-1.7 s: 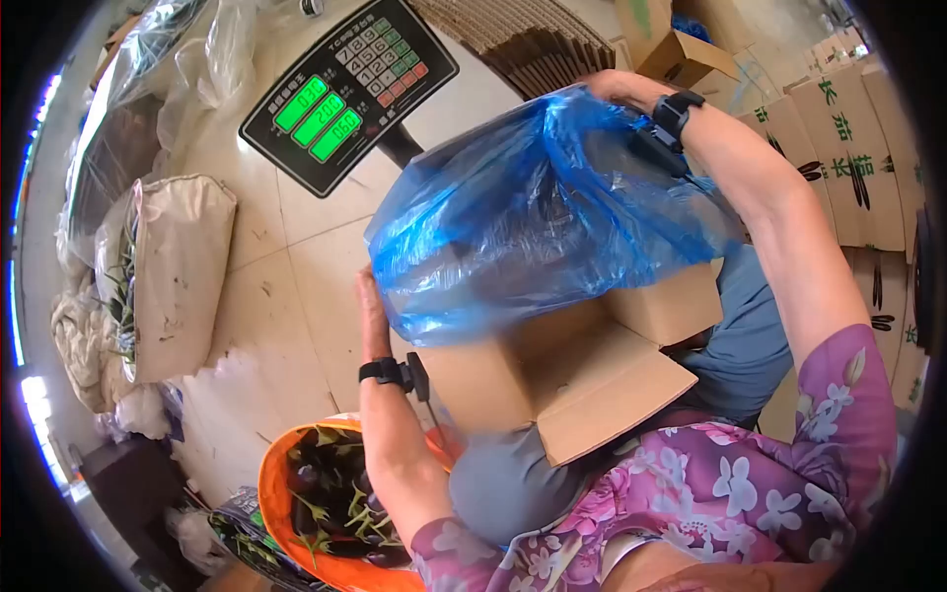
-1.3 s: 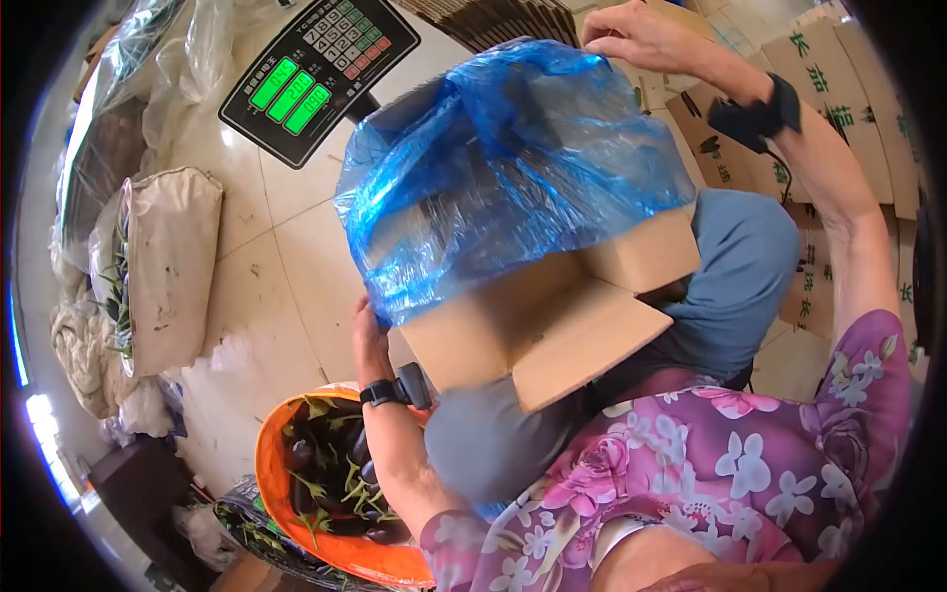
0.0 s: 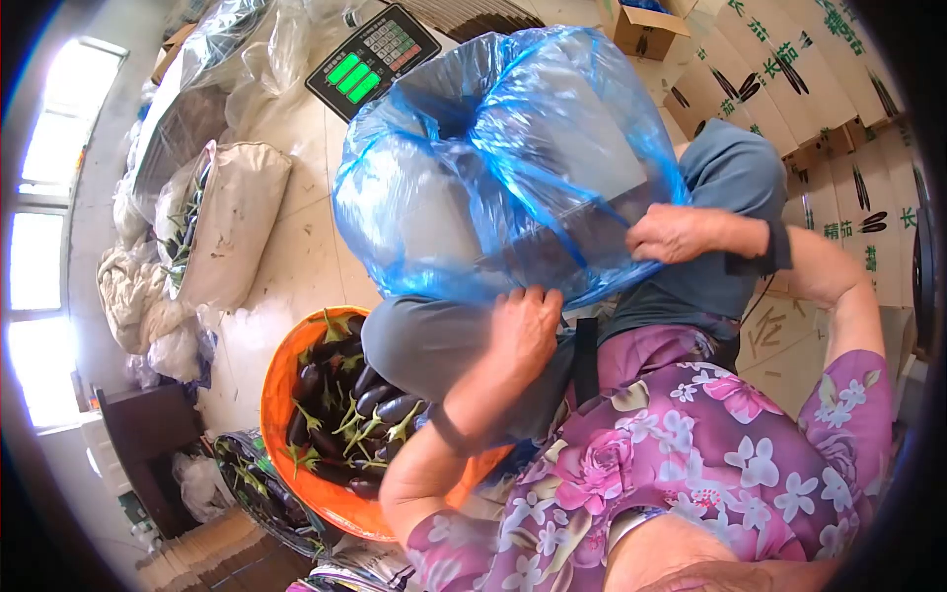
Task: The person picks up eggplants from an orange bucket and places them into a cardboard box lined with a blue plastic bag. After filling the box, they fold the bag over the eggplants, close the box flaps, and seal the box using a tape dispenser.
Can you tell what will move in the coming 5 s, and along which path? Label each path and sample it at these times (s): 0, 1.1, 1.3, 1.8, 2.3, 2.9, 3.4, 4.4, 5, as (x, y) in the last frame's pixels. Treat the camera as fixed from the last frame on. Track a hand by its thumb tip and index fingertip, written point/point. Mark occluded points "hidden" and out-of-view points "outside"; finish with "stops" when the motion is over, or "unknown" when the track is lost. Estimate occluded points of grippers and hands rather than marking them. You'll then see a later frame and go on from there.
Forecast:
blue plastic liner bag: (503, 170) (465, 154) (456, 166) (519, 221) (457, 263) (472, 236) (450, 248) (462, 241) (469, 235)
open cardboard box: (511, 185) (497, 167) (499, 179) (561, 200) (507, 215) stops
long-stemmed dark eggplant: hidden hidden hidden (401, 472) (401, 472) (389, 466) (367, 390) (355, 373) (355, 373)
left hand: (546, 320)/(549, 310) (433, 234)/(432, 228) (444, 252)/(450, 254) (458, 321)/(467, 320) (437, 436)/(435, 428) (407, 461)/(383, 453) (342, 389)/(352, 390) (430, 388)/(404, 375) (334, 445)/(338, 427)
right hand: (638, 257)/(641, 254) (522, 205)/(525, 192) (529, 225)/(529, 215) (536, 225)/(536, 220) (535, 256)/(536, 255) (537, 257)/(537, 244) (518, 267)/(517, 252) (532, 263)/(525, 258) (534, 245)/(533, 245)

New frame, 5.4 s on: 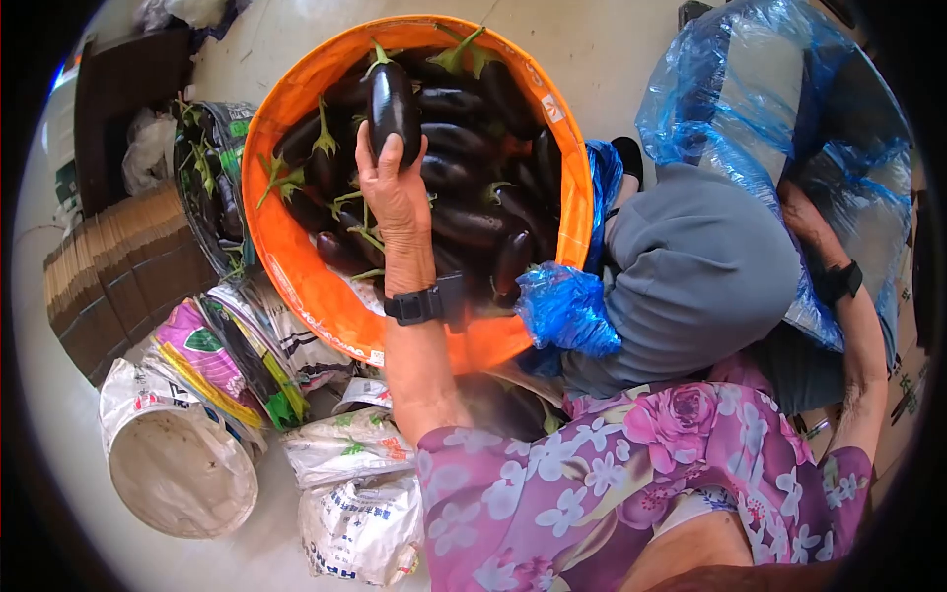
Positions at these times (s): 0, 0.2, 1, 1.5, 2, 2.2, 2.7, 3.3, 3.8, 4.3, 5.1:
long-stemmed dark eggplant: (450, 101) (450, 101) (450, 101) (450, 101) (450, 101) (450, 101) (464, 104) (512, 120) (856, 158) (495, 110) (462, 136)
glossy dark eggplant: (392, 111) (384, 131) (895, 162) (833, 244) hidden hidden hidden hidden hidden hidden hidden
plump purple eggplant: (468, 223) (468, 223) (468, 223) (468, 223) (468, 223) (468, 223) (468, 223) (468, 223) (468, 223) (468, 223) (468, 171)
left hand: (396, 139)/(370, 120) (380, 162)/(374, 139) (895, 241)/(853, 70) (502, 126)/(502, 103) (404, 177)/(402, 166) (380, 159)/(374, 153) (499, 93)/(462, 81) (430, 83)/(447, 64) (867, 138)/(826, 61) (464, 80)/(442, 70) (463, 221)/(437, 174)

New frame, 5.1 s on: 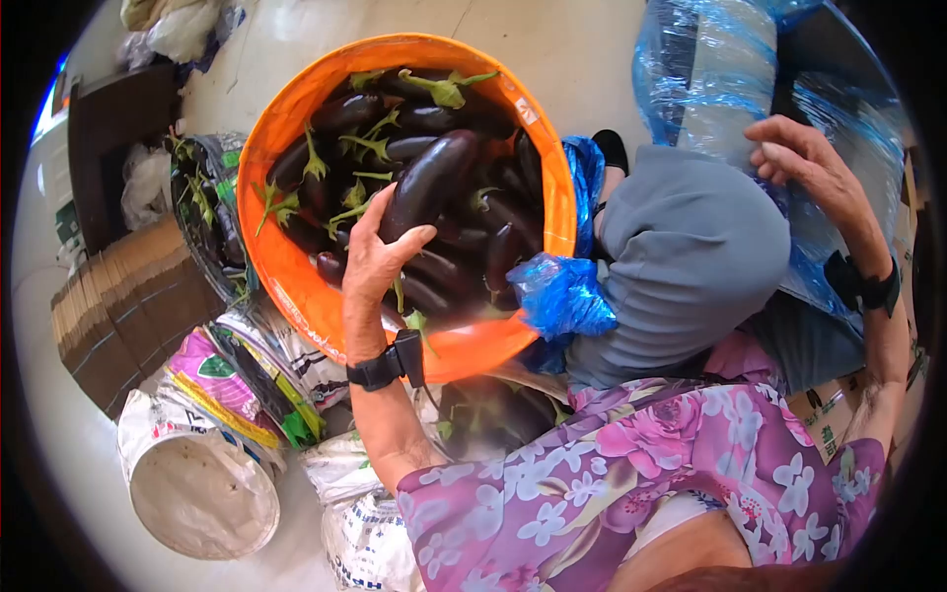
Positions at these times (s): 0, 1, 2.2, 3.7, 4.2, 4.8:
plump purple eggplant: (429, 184) (820, 236) (788, 181) hidden hidden hidden
left hand: (431, 233)/(404, 189) (701, 127)/(697, 89) (490, 196)/(485, 182) (391, 151)/(361, 156) (385, 140)/(371, 150) (442, 214)/(425, 167)
right hand: (767, 143)/(749, 139) (874, 226)/(830, 198) (787, 151)/(781, 150) (786, 186)/(781, 180) (808, 197)/(798, 183) (795, 203)/(785, 191)

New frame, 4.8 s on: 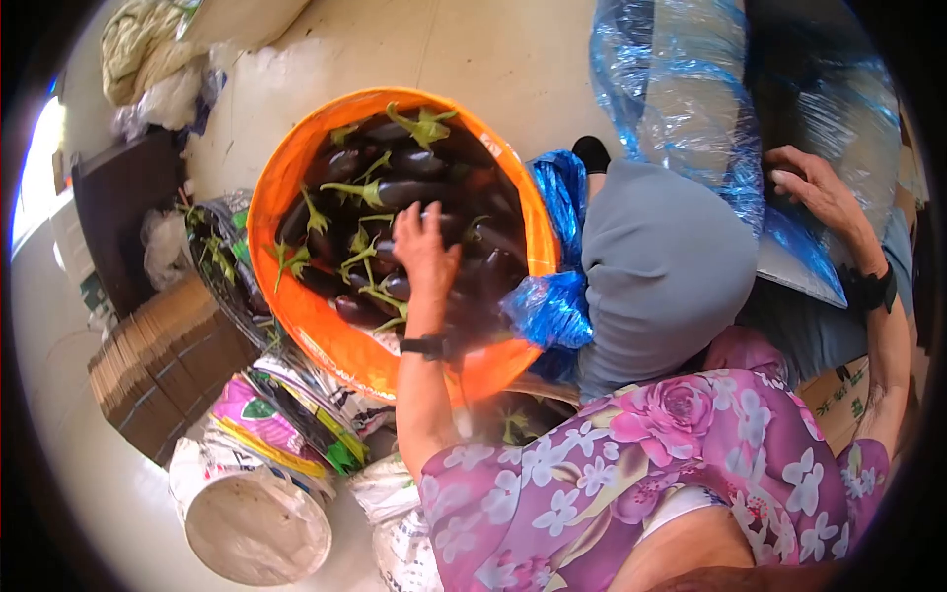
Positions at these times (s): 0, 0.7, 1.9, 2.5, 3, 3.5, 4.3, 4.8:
thick dark eggplant: (434, 228) (431, 177) hidden hidden hidden hidden hidden hidden
dark eggplant with green stem: hidden (582, 240) (422, 254) (422, 239) (795, 80) hidden hidden hidden
long glossy eggplant: hidden hidden hidden (321, 241) (321, 241) (321, 241) (304, 258) (310, 228)
left hand: (449, 244)/(425, 205) (491, 220)/(317, 131) (393, 243)/(373, 246) (408, 224)/(386, 234) (803, 158)/(854, 92) (446, 240)/(439, 224) (314, 235)/(288, 245) (314, 279)/(292, 249)
right hand: (778, 175)/(768, 164) (825, 110)/(796, 107) (757, 149)/(762, 117) (770, 121)/(768, 95) (829, 39)/(777, 32) (749, 16)/(759, 10) (784, 88)/(776, 73) (793, 80)/(776, 77)

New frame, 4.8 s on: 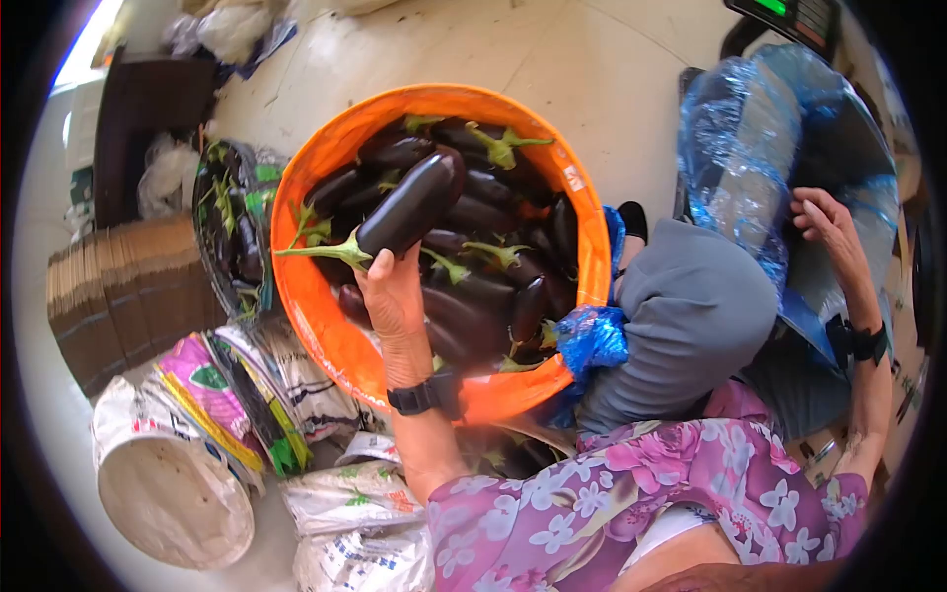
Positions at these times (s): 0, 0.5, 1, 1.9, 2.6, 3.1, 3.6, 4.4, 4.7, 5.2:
long glossy eggplant: (411, 203) (624, 129) (493, 237) stops
dark purple eggplant: (336, 189) (336, 189) (336, 189) (376, 225) (857, 163) (795, 205) hidden hidden hidden hidden
slender long-stemmed eggplant: hidden hidden (336, 261) (336, 261) hidden hidden (344, 253) (548, 123) (838, 114) (864, 193)
left hand: (390, 254)/(366, 218) (592, 175)/(547, 122) (441, 228)/(432, 229) (364, 269)/(376, 277) (811, 263)/(810, 243) (498, 217)/(498, 204) (353, 271)/(343, 264) (441, 152)/(415, 127) (749, 81)/(720, 20) (848, 143)/(836, 122)
right hand: (808, 201)/(795, 196) (792, 242)/(772, 225) (789, 229)/(778, 223) (797, 226)/(786, 219) unknown

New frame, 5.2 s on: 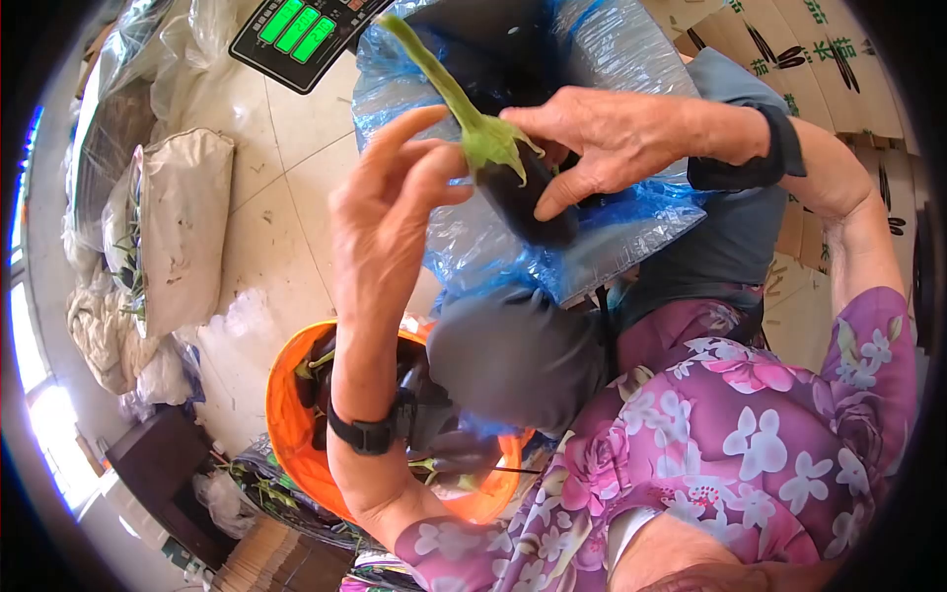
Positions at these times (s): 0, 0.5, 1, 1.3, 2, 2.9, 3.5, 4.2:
slender long-stemmed eggplant: (521, 189) (534, 93) (506, 117) hidden hidden hidden hidden hidden
smooth dark eggplant: hidden hidden hidden hidden (350, 432) (378, 156) (528, 96) (521, 94)
left hand: (458, 153)/(446, 122) (362, 265)/(360, 242) (416, 313)/(411, 301) (412, 354)/(406, 342) (343, 410)/(321, 408) (307, 193)/(337, 133) (370, 313)/(371, 294) (392, 352)/(389, 339)
right hand: (545, 212)/(501, 158) (576, 101)/(531, 67) (513, 142)/(500, 143) (513, 127)/(527, 87) (510, 109)/(517, 90) (434, 245)/(386, 119) (512, 118)/(548, 74) (505, 112)/(540, 63)

